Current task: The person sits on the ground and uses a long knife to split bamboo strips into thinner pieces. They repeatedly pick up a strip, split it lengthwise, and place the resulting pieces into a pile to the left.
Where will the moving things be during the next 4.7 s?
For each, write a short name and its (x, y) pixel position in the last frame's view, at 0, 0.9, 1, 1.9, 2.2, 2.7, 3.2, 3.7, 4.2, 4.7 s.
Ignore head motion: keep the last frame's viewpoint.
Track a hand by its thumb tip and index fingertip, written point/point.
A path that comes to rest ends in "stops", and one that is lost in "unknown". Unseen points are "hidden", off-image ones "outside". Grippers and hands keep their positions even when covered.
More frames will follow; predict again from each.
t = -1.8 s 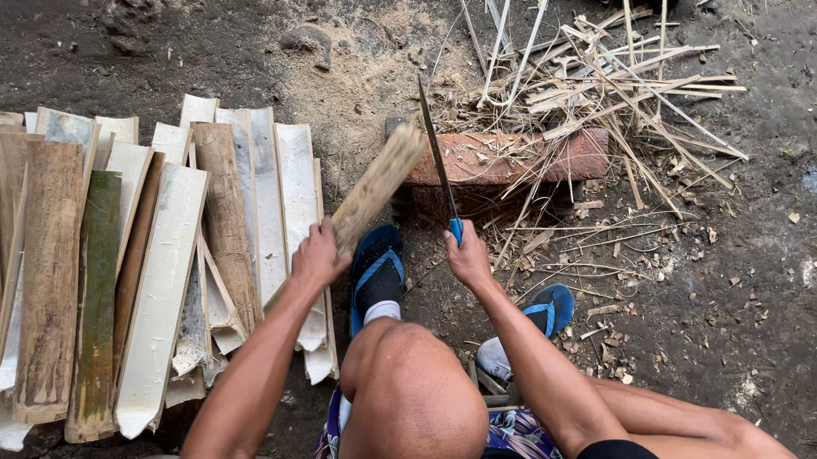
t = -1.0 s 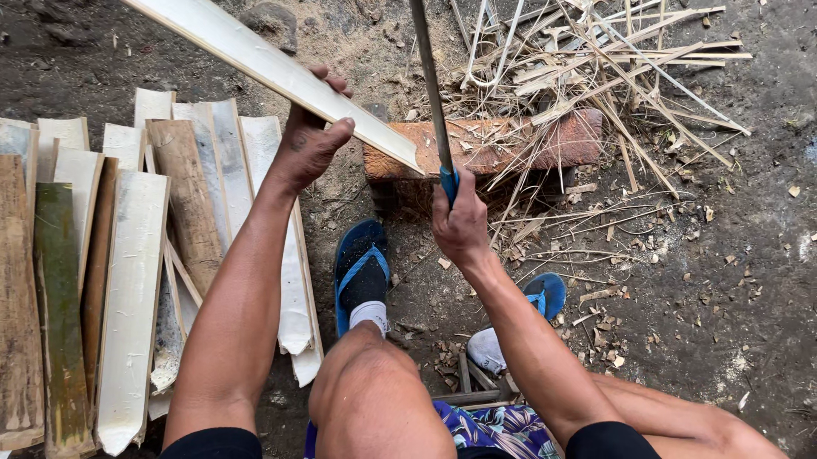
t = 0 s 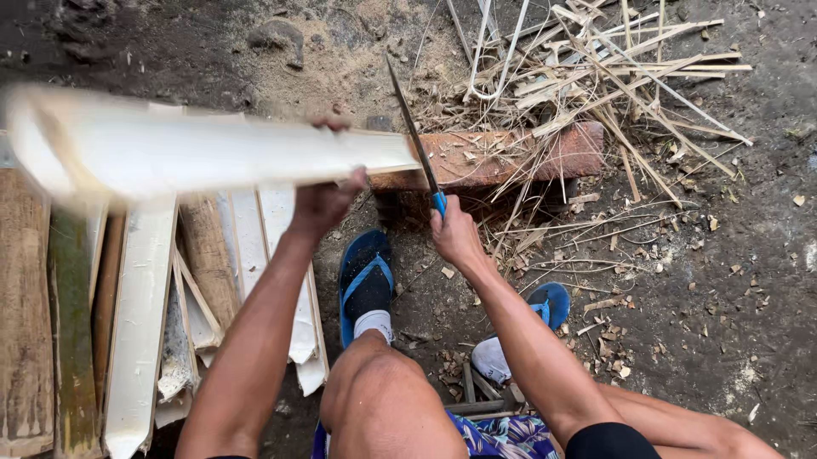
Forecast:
long knife with blue handle: (416, 140) (414, 133) (421, 143) (400, 133) (398, 124) (405, 113) (403, 110) (410, 125) (417, 128) (438, 120)
split bamboo slat with greenish-brown back: (274, 152) (325, 258) (326, 256) (264, 143) (268, 140) (260, 137) (254, 145) (289, 197) (313, 230) (331, 244)
left hand: (362, 169)/(334, 122) (392, 210)/(362, 184) (394, 215)/(357, 181) (315, 147)/(288, 134) (306, 139)/(298, 133) (302, 136)/(299, 133) (299, 143)/(290, 140) (310, 175)/(301, 174) (326, 213)/(337, 228) (349, 247)/(355, 196)
right hand: (436, 208)/(442, 209) (430, 205)/(442, 204) (431, 203)/(440, 205) (441, 207)/(450, 203) (449, 200)/(457, 201) (454, 193)/(459, 199) (443, 193)/(450, 200) (439, 196)/(449, 180) (432, 218)/(438, 217) (435, 211)/(442, 208)

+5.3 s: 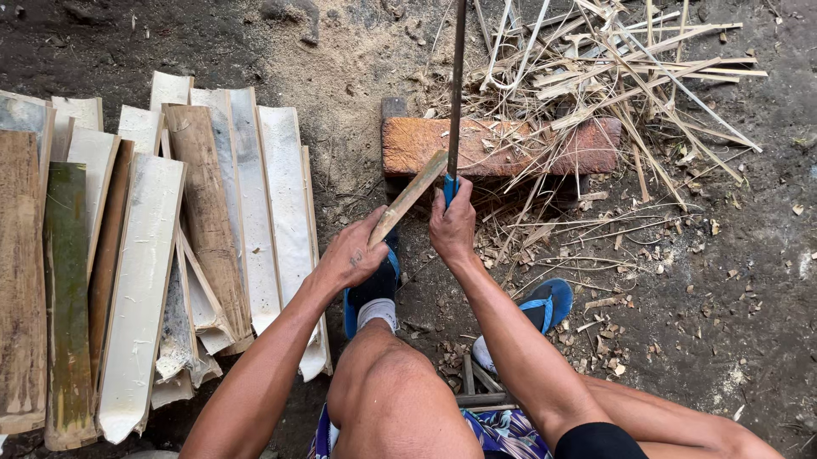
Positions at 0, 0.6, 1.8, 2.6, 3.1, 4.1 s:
long knife with blue handle: (456, 102) (444, 101) (449, 98) (424, 118) (440, 138) (423, 125)
split bamboo slat with greenish-brown back: (377, 235) (375, 238) (375, 230) (349, 248) (343, 244) (362, 229)
left hand: (381, 249)/(380, 203) (382, 248)/(376, 199) (373, 247)/(374, 194) (374, 256)/(372, 194) (356, 243)/(360, 191) (360, 238)/(357, 215)
right hand: (437, 189)/(448, 184) (434, 188)/(444, 184) (457, 189)/(462, 184) (455, 205)/(460, 209) (449, 219)/(458, 216) (424, 197)/(428, 192)

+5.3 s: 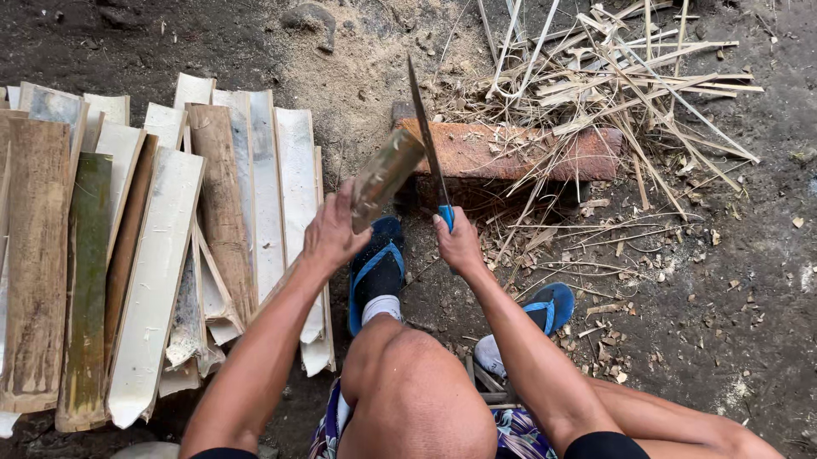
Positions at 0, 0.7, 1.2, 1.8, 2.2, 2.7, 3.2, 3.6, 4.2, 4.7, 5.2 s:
long knife with blue handle: (429, 148) (430, 156) (405, 168) (209, 256) (197, 275) (237, 261) (520, 140) (791, 288) (771, 326) outside (762, 271)
split bamboo slat with greenish-brown back: (345, 223) (344, 240) (308, 269) (22, 341) outside outside outside hidden hidden hidden hidden
split bamboo slat with white inside and tan back: (157, 283) (157, 283) (157, 283) (157, 283) (217, 272) (199, 256) (313, 44) (535, 156) (550, 183) (574, 190) (568, 186)
left hand: (364, 235)/(349, 180) (376, 242)/(356, 187) (340, 280)/(290, 232) (115, 317)/(7, 304) (210, 326)/(167, 308) (190, 315)/(177, 303) (390, 190)/(320, 138) (598, 269)/(659, 206) (602, 302)/(683, 222) (617, 307)/(711, 231) (599, 286)/(672, 230)
right hand: (436, 217)/(444, 223) (433, 222)/(439, 227) (427, 244)/(437, 237) (320, 295)/(328, 275) (306, 308)/(313, 283) (339, 303)/(346, 281) (526, 273)/(540, 235) (695, 392)/(734, 349) (689, 425)/(715, 376) (732, 445)/(753, 431) (698, 401)/(720, 393)

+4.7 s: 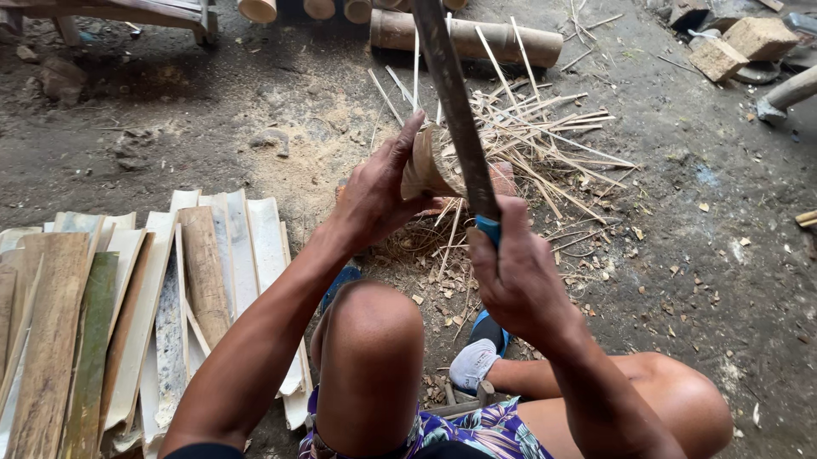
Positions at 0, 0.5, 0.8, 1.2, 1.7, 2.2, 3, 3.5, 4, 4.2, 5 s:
long knife with blue handle: (460, 128) (438, 122) (434, 118) (422, 93) (372, 120) (363, 162) (415, 227) (421, 107) (430, 109) (405, 202) (424, 212)
split bamboo slat with white inside and tan back: (424, 168) (427, 170) (424, 167) (409, 156) (401, 156) (385, 177) (376, 74) (342, 102) (348, 99) (345, 82) (345, 122)
left hand: (437, 207)/(414, 116) (437, 208)/(410, 130) (439, 207)/(410, 124) (379, 80)/outside (323, 33)/(313, 63) (328, 141)/(340, 99) (400, 68)/(379, 23) (339, 66)/(325, 23) (347, 74)/(335, 33) (348, 72)/(348, 40) (328, 87)/(299, 47)
right hand: (470, 226)/(479, 213) (476, 230)/(489, 221) (473, 219)/(484, 205) (475, 191)/(483, 182) (455, 203)/(466, 200) (413, 224)/(421, 223) (413, 232)/(420, 227) (419, 184)/(423, 184) (424, 190)/(422, 194) (415, 224)/(418, 232) (435, 255)/(445, 258)

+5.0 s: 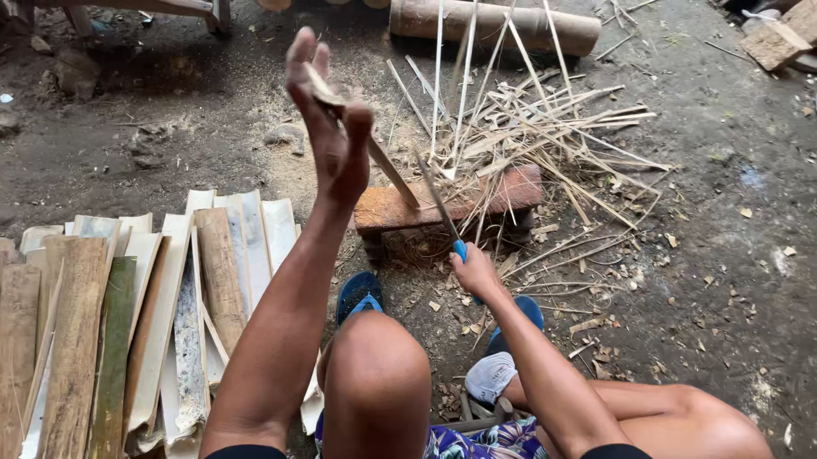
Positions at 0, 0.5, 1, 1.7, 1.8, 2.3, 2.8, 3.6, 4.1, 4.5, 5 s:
long knife with blue handle: (442, 210) (399, 158) (399, 180) (382, 165) (370, 161) (394, 185) (378, 171) (379, 164) (419, 207) (423, 228) (423, 226)
split bamboo slat with white inside and tan back: (365, 140) (363, 178) (360, 188) (352, 168) (343, 166) (333, 165) (341, 162) (354, 160) (336, 155) (306, 127) (334, 133)
left hand: (347, 94)/(316, 52) (362, 139)/(353, 122) (360, 148)/(352, 138) (316, 128)/(325, 112) (296, 132)/(307, 110) (354, 165)/(310, 111) (380, 169)/(325, 136) (366, 129)/(308, 123) (331, 133)/(264, 115) (313, 145)/(260, 124) (356, 149)/(349, 144)
right hand: (452, 255)/(462, 259) (432, 267)/(437, 240) (421, 257)/(424, 257) (409, 255)/(413, 246) (393, 252)/(400, 242) (417, 261)/(425, 261) (407, 267)/(412, 266) (395, 245)/(403, 240) (426, 260)/(433, 261) (430, 276)/(440, 279) (430, 278)/(437, 282)

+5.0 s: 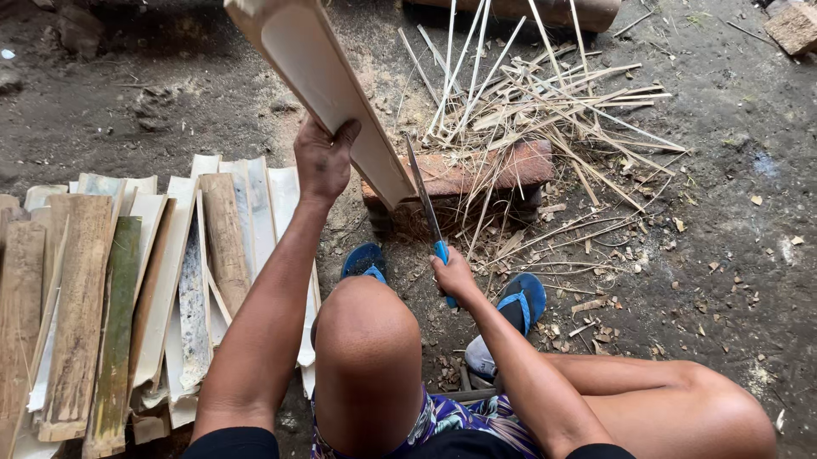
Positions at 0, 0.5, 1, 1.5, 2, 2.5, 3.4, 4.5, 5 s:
long knife with blue handle: (425, 204) (381, 138) (367, 139) (356, 153) (413, 201) (400, 157) (439, 203) (369, 158) (378, 166)
split bamboo slat with white inside and tan back: (338, 102) (338, 125) (325, 133) (318, 137) (323, 139) (339, 119) (350, 69) (334, 287) (335, 287)
left hand: (361, 120)/(354, 114) (297, 87)/(325, 74) (287, 108)/(310, 87) (288, 124)/(279, 92) (309, 122)/(287, 93) (376, 122)/(305, 74) (368, 133)/(305, 77) (350, 219)/(361, 219) (350, 219)/(359, 220)
right hand: (431, 256)/(437, 260) (415, 232)/(422, 231) (402, 230)/(405, 229) (387, 235)/(392, 231) (423, 251)/(431, 252) (421, 239)/(425, 241) (443, 255)/(451, 257) (393, 209)/(400, 201) (392, 204)/(398, 202)

